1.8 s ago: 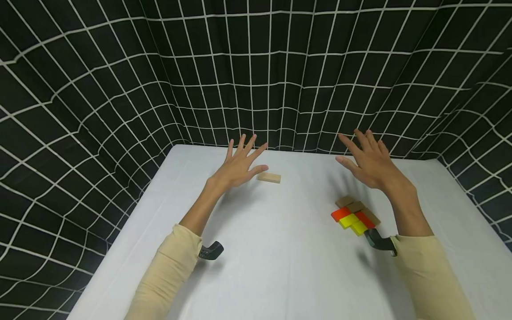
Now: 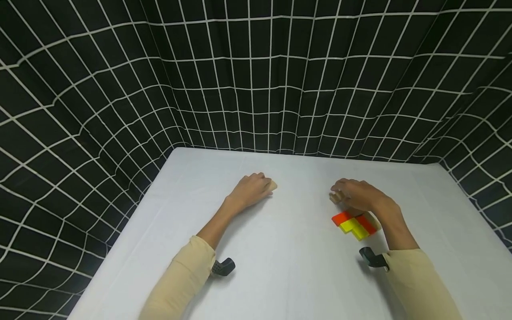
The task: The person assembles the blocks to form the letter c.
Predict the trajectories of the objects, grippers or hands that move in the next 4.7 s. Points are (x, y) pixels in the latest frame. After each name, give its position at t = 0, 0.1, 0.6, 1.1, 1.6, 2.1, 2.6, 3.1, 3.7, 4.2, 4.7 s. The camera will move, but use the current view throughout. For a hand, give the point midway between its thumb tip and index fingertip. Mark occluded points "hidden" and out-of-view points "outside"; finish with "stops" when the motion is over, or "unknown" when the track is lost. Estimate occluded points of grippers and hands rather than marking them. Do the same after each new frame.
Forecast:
plain wooden block: (270, 186) (271, 186) (271, 186) (268, 187) (265, 193) (268, 200) (269, 206) (269, 210) stops
plain wooden block: (336, 197) (335, 197) (335, 197) (328, 187) (320, 182) (303, 181) (286, 185) (279, 193) stops
left hand: (276, 189) (276, 189) (272, 186) (266, 193) (268, 197) (271, 206) (272, 212) (276, 208) stops
right hand: (342, 199) (341, 200) (339, 200) (335, 190) (326, 185) (309, 183) (292, 185) (284, 189) (284, 193) stops

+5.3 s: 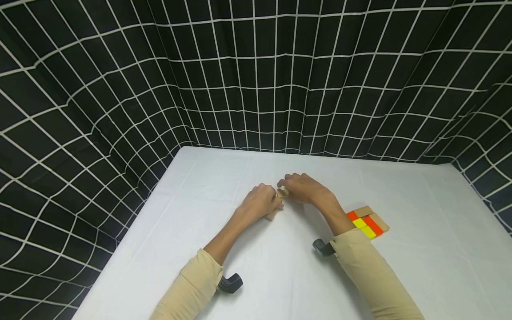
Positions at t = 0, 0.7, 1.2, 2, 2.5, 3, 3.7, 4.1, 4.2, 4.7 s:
red block: (352, 216) (352, 216) (352, 216) (352, 216) (352, 216) (352, 216) (342, 217) (336, 209) stops
right hand: (290, 191) (289, 193) (302, 190) (326, 186) (335, 187) (350, 192) (352, 224) (341, 215) stops

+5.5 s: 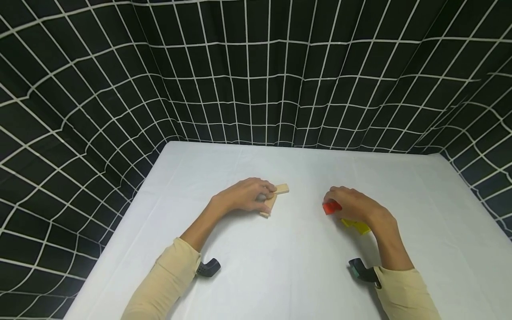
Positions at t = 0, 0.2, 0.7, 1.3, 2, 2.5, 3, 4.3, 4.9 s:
red block: (332, 206) (330, 206) (323, 199) (302, 203) (274, 223) (270, 225) (267, 225) stops
right hand: (335, 212) (333, 211) (325, 204) (307, 207) (282, 227) (281, 235) (278, 237) (278, 240) (280, 236)

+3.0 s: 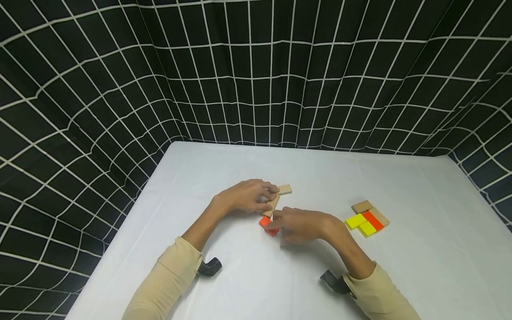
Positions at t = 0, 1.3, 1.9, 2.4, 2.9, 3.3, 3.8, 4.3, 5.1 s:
yellow block: (355, 221) (355, 221) (355, 221) (355, 221) (355, 221) (355, 221) (354, 222) (347, 212) (345, 209)
right hand: (280, 238) (280, 241) (282, 237) (293, 223) (314, 210) (330, 208) (352, 221) (343, 212) (349, 213)

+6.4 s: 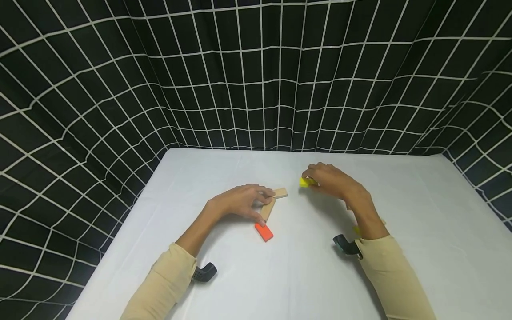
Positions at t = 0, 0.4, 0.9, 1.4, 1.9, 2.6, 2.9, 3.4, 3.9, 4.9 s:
yellow block: (307, 182) (299, 189) (298, 192) stops
right hand: (314, 184) (307, 191) (308, 197) (304, 197) (303, 198) (301, 198) (301, 199) (300, 200) (301, 199) (322, 190)

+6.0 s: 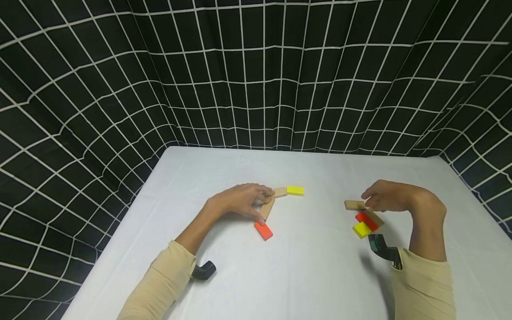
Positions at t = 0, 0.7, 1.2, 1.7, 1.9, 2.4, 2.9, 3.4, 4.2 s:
plain wooden block: (356, 205) (350, 196) (348, 196) (344, 196) (341, 195) (338, 195) (332, 195) (325, 199) (318, 206)
right hand: (371, 207) (353, 195) (346, 196) (344, 198) (344, 196) (341, 196) (335, 199) (328, 203) (321, 210)

